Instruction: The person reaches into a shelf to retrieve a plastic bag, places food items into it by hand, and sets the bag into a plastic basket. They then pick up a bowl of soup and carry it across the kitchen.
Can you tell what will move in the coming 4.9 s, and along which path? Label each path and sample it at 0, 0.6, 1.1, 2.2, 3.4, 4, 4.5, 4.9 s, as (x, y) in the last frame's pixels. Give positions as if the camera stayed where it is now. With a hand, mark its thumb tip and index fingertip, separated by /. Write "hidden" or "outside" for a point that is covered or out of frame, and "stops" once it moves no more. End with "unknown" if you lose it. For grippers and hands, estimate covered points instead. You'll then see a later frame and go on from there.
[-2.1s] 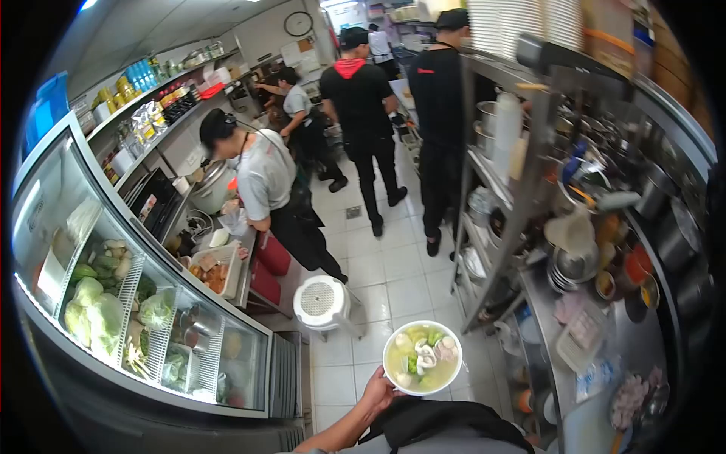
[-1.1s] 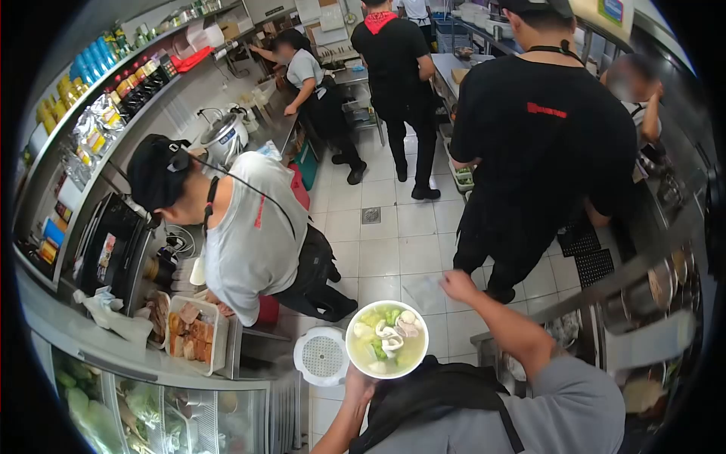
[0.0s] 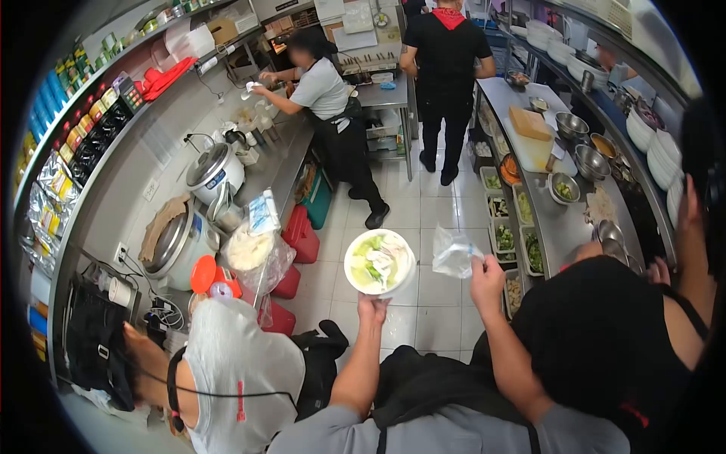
white bowl of soup: (379, 262) (305, 185) (289, 179) hidden hidden hidden hidden hidden
small clear plastic bag: (454, 254) (488, 272) (489, 296) (443, 383) outside hidden hidden hidden
left hand: (377, 293)/(367, 277) (312, 204)/(303, 203) (298, 190)/(294, 192) (489, 224)/(493, 223) outside/(485, 451) unknown
right hand: (475, 258)/(479, 268) (504, 275)/(507, 286) (503, 300)/(505, 311) (447, 397)/(445, 402) outside unknown

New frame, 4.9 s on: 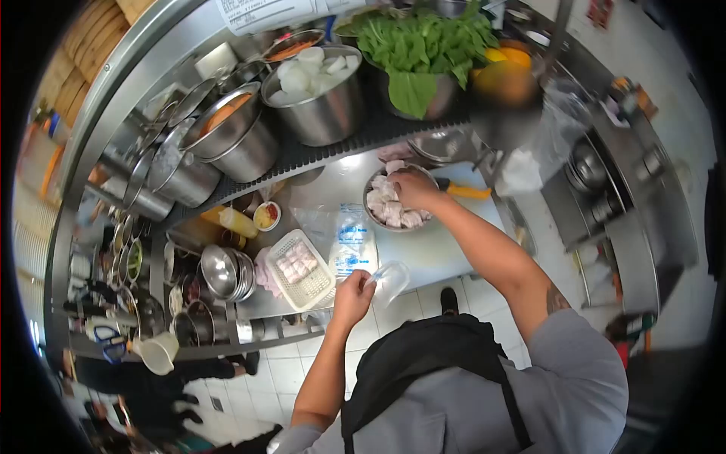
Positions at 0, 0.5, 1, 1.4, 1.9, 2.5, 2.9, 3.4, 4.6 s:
small clear plastic bag: (389, 281) (402, 310) (420, 267) (447, 237) (439, 247) (426, 263) (432, 257) (429, 252) (427, 250)
piece of raw meat: hidden hidden (402, 178) (449, 231) (442, 248) (430, 261) stops
left hand: (373, 284)/(368, 280) (392, 321)/(388, 323) (411, 277)/(403, 281) (446, 244)/(437, 245) (444, 250)/(437, 245) (398, 247)/(390, 254) (429, 236)/(422, 239) (416, 243)/(413, 250) (416, 237)/(413, 248)
right hand: (397, 185)/(393, 183) (392, 193)/(386, 188) (409, 190)/(398, 177) (450, 235)/(444, 228) (438, 247)/(432, 243) (426, 262)/(417, 255) (430, 263)/(423, 259) (436, 254)/(425, 249) (440, 256)/(433, 252)

